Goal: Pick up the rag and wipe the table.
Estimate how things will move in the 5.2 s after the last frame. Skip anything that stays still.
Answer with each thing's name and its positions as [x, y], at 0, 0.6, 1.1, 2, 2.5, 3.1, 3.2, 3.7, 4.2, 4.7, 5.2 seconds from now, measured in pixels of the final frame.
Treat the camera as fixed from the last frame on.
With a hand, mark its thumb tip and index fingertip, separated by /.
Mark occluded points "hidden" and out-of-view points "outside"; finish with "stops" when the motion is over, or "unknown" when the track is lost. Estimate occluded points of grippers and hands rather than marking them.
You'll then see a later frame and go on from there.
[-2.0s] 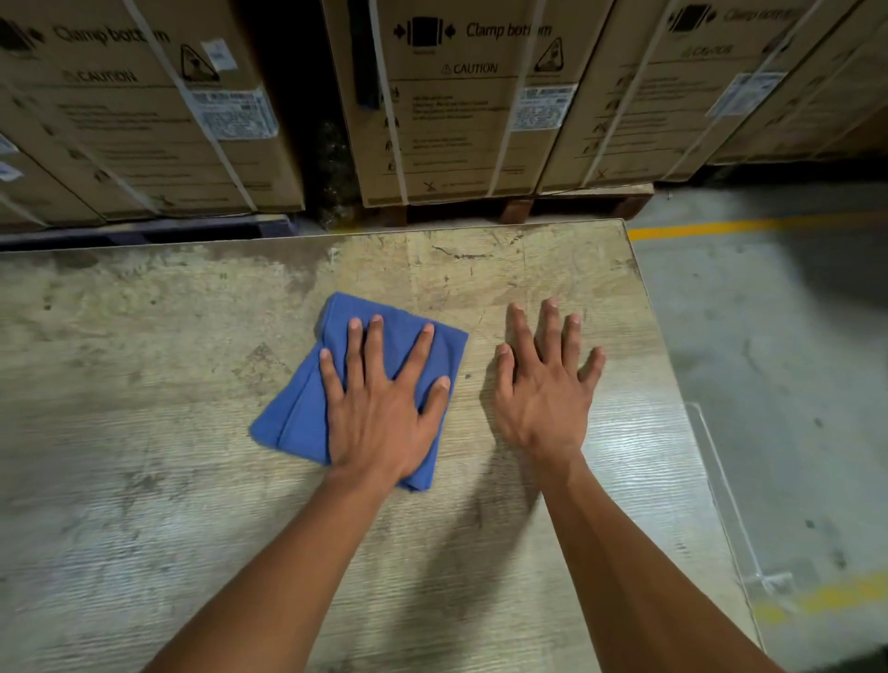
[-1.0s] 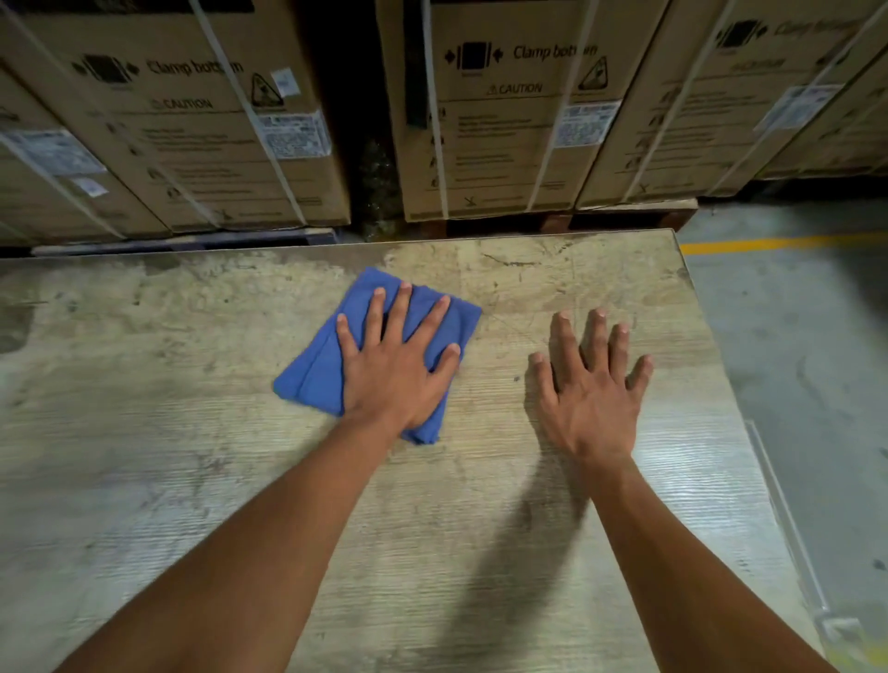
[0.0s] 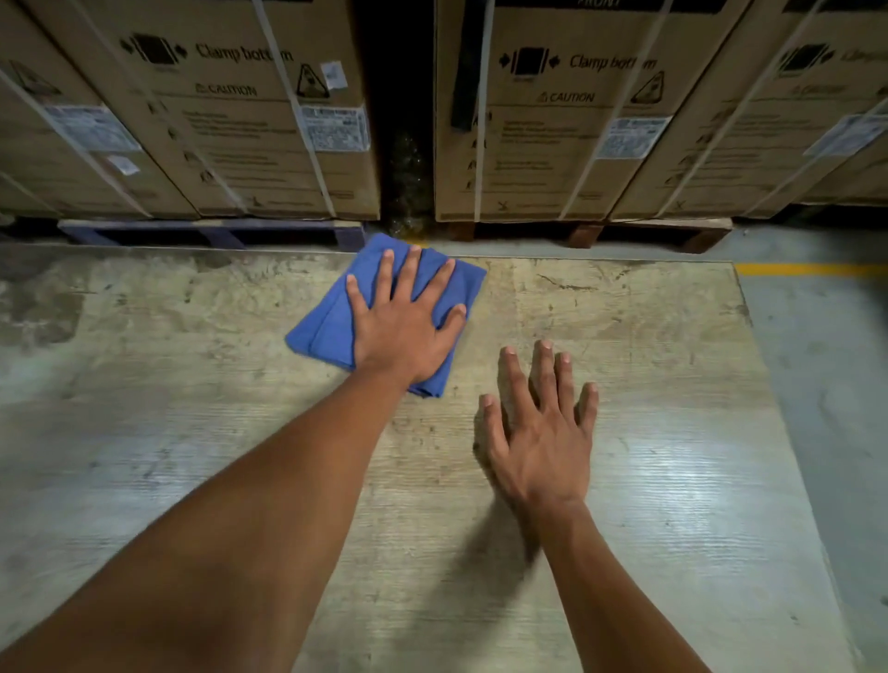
blue folded rag: [394, 315] [375, 365] [342, 435] [302, 472] [399, 498] [448, 581] [449, 552] [461, 461] [479, 378] [331, 604] [285, 584]
left hand: [459, 304]/[442, 257] [441, 351]/[421, 303] [412, 418]/[390, 364] [374, 450]/[349, 395] [477, 480]/[449, 420] [530, 591]/[521, 517] [533, 555]/[523, 487] [540, 468]/[521, 404] [556, 383]/[543, 327] [419, 566]/[376, 504] [369, 547]/[329, 484]
right hand: [494, 397]/[519, 346] [495, 397]/[519, 347] [495, 398]/[519, 349] [499, 399]/[516, 352] [562, 510]/[568, 453] [565, 516]/[569, 453] [564, 516]/[568, 454] [573, 506]/[591, 452] [586, 511]/[614, 454] [573, 506]/[609, 455] [567, 582]/[597, 517]

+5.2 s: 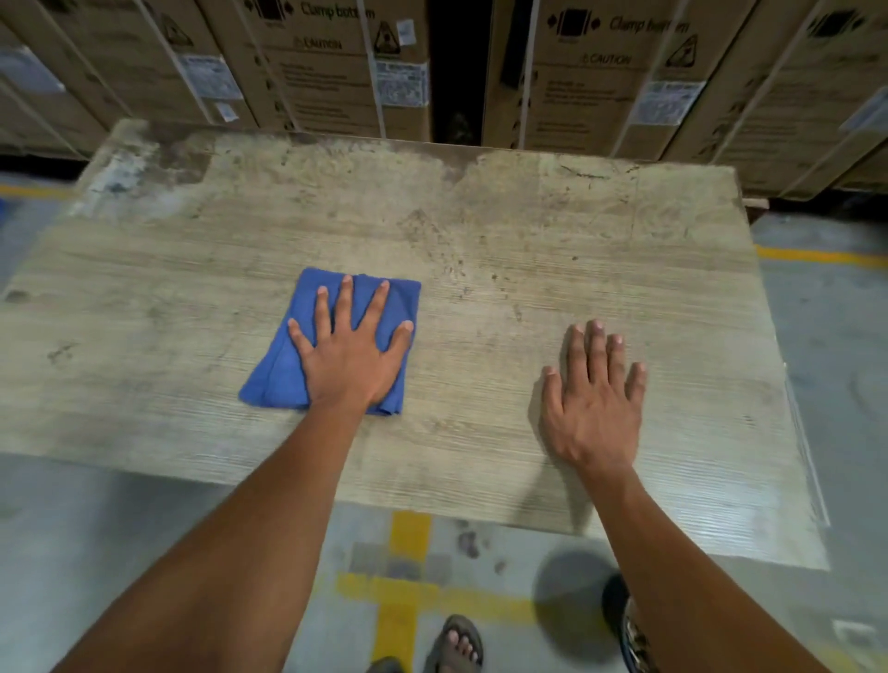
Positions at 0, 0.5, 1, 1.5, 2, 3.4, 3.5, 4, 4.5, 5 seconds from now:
blue folded rag: [340, 343] [327, 361] [403, 450] [449, 319] [480, 411] [302, 417] [293, 380] [286, 305] [308, 315] [257, 412]
left hand: [405, 323]/[379, 283] [393, 339]/[365, 299] [479, 460]/[465, 397] [522, 322]/[502, 276] [563, 417]/[543, 360] [370, 403]/[352, 353] [359, 365]/[342, 318] [346, 302]/[340, 261] [370, 316]/[365, 271] [325, 429]/[328, 371]
right hand: [557, 368]/[587, 327] [560, 413]/[575, 367] [571, 411]/[592, 369] [573, 412]/[589, 369] [603, 416]/[611, 369] [448, 374]/[476, 331] [421, 360]/[454, 320] [392, 343]/[435, 306] [399, 342]/[438, 308] [406, 343]/[438, 308]

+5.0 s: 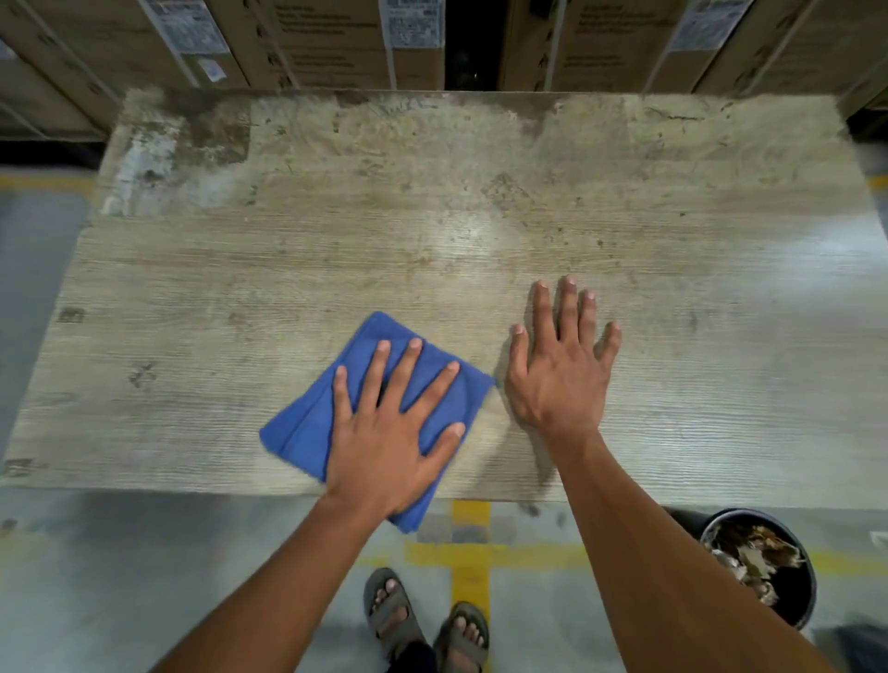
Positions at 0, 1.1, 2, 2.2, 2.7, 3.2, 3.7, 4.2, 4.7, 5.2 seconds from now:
blue folded rag: [380, 416] [347, 339] [458, 185] [463, 136] [459, 244] [470, 130] [414, 193] [389, 210] [378, 131] [367, 252]
left hand: [455, 426]/[445, 364] [409, 307]/[371, 268] [528, 176]/[508, 138] [533, 121]/[510, 90] [534, 251]/[520, 202] [535, 113]/[512, 86] [481, 179]/[456, 140] [455, 198]/[426, 159] [443, 109]/[415, 80] [432, 246]/[410, 203]
right hand: [525, 326]/[551, 284] [521, 326]/[550, 284] [556, 205]/[583, 173] [554, 205]/[583, 170] [562, 211]/[585, 172] [562, 202]/[583, 168] stops

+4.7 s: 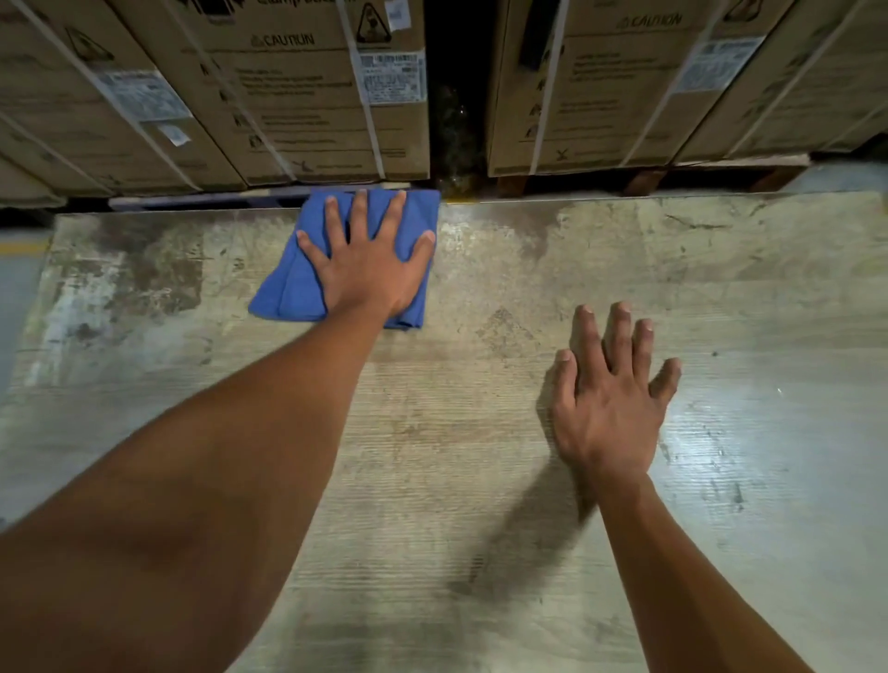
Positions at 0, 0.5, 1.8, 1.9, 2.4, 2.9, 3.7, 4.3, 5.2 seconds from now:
blue folded rag: [352, 258] [344, 428] outside outside [261, 439] [254, 489] [135, 577] [104, 648] outside
left hand: [428, 234]/[392, 193] [422, 417]/[393, 357] outside/[276, 604] [313, 661]/[280, 584] [341, 442]/[320, 377] [336, 489]/[314, 419] [224, 566]/[200, 492] [204, 645]/[186, 562] [115, 644]/[80, 577]
right hand: [573, 353]/[598, 306] [570, 354]/[594, 309] [385, 545]/[414, 477] [376, 555]/[409, 487] [371, 547]/[405, 486] [374, 547]/[407, 487] [280, 546]/[318, 477] [282, 539]/[318, 474] [268, 550]/[309, 481]

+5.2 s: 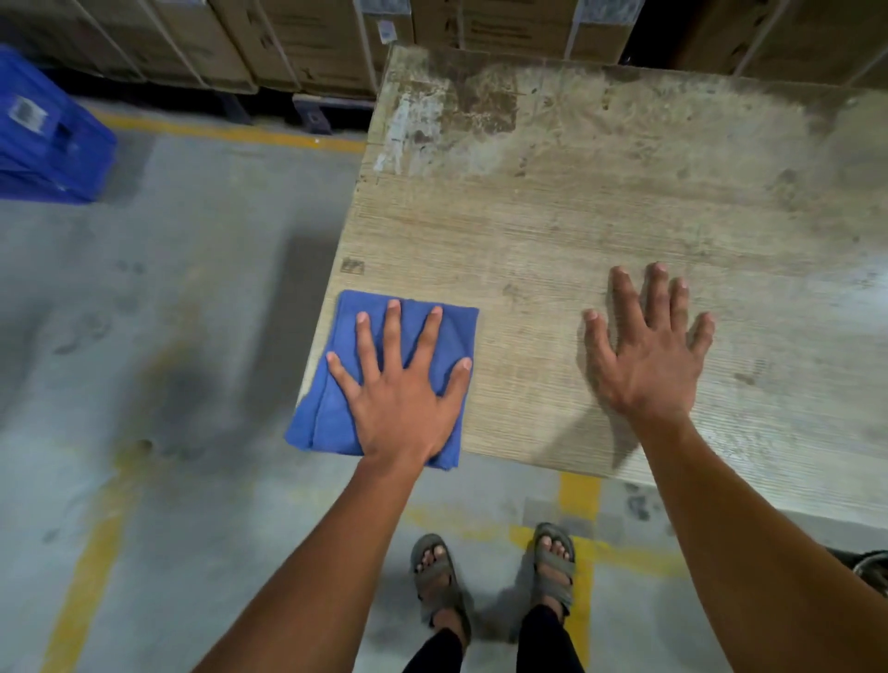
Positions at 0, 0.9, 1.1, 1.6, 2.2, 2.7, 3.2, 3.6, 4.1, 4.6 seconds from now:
blue folded rag: [388, 379] [382, 270] [390, 241] [381, 284] [513, 305] [605, 112] [603, 198] [650, 107] [644, 169] [609, 189]
left hand: [460, 362]/[425, 313] [444, 246]/[411, 203] [451, 223]/[420, 184] [442, 263]/[409, 219] [595, 320]/[588, 264] [687, 108]/[666, 67] [680, 208]/[664, 157] [739, 95]/[712, 60] [727, 177]/[710, 130] [689, 197]/[672, 148]
right hand: [599, 309]/[631, 267] [498, 302]/[532, 255] [498, 300]/[532, 254] [498, 300]/[532, 253] [634, 271]/[643, 231] [705, 171]/[723, 136] [736, 169]/[748, 134] [755, 159]/[772, 122] [756, 160]/[771, 124] [746, 165]/[763, 130]

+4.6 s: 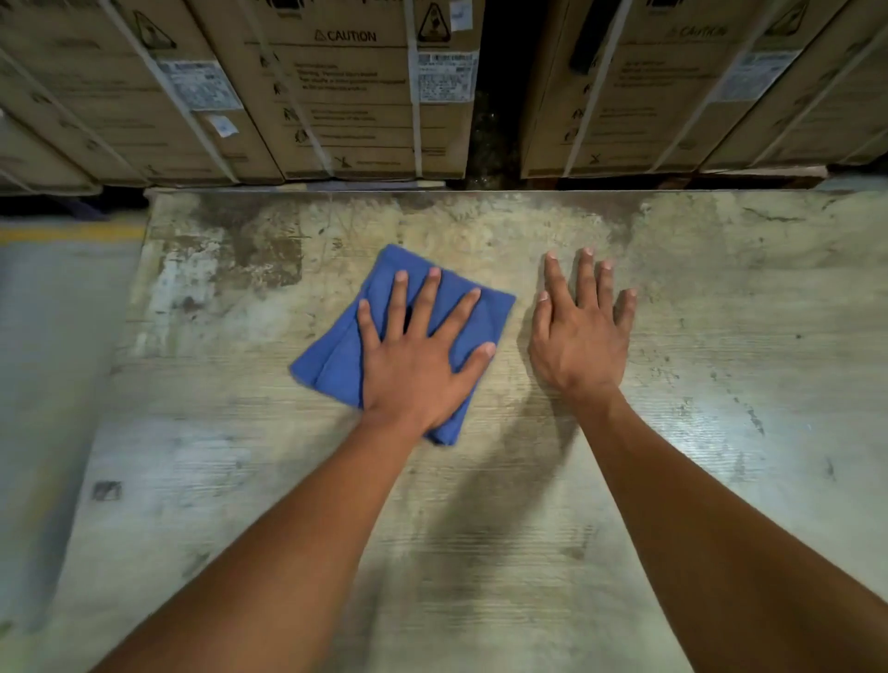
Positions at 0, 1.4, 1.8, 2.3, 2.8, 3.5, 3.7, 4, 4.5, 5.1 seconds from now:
blue folded rag: [407, 343] [355, 238] [267, 403] [267, 239] [180, 343] [191, 330] [204, 259] [314, 305] [568, 427] [603, 588]
left hand: [489, 345]/[468, 287] [430, 228]/[419, 183] [346, 420]/[343, 355] [335, 228]/[322, 184] [256, 327]/[229, 277] [270, 314]/[245, 265] [280, 238]/[250, 197] [395, 300]/[372, 243] [643, 476]/[647, 392] outside/[619, 589]
right hand: [547, 295]/[560, 253] [449, 333]/[475, 286] [423, 337]/[455, 294] [375, 325]/[410, 280] [375, 326]/[413, 282] [374, 326]/[414, 281] [375, 324]/[413, 281] [396, 332]/[429, 283] [634, 451]/[632, 382] outside/[634, 608]

